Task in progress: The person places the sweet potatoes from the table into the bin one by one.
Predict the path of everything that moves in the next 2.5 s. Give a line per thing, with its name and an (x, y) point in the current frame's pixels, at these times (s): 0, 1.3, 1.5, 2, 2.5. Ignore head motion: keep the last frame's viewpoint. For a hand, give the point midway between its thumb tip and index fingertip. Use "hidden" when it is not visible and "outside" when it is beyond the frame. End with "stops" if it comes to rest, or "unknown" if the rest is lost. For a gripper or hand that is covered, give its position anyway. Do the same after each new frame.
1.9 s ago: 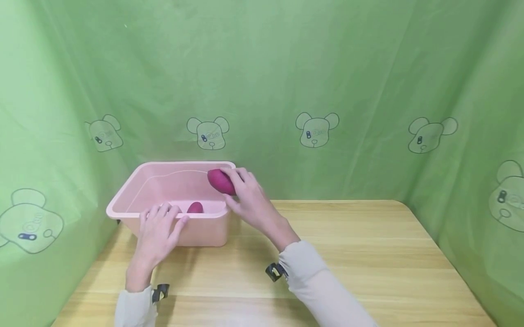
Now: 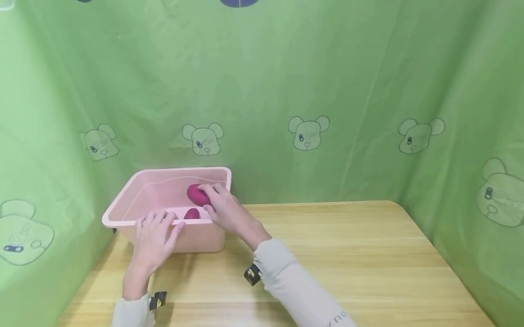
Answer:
purple sweet potato: (200, 195) (178, 214) stops
left hand: (195, 222) (194, 216) (195, 209) (198, 205) unknown
right hand: (216, 195) (236, 195) (246, 195) (277, 196) unknown

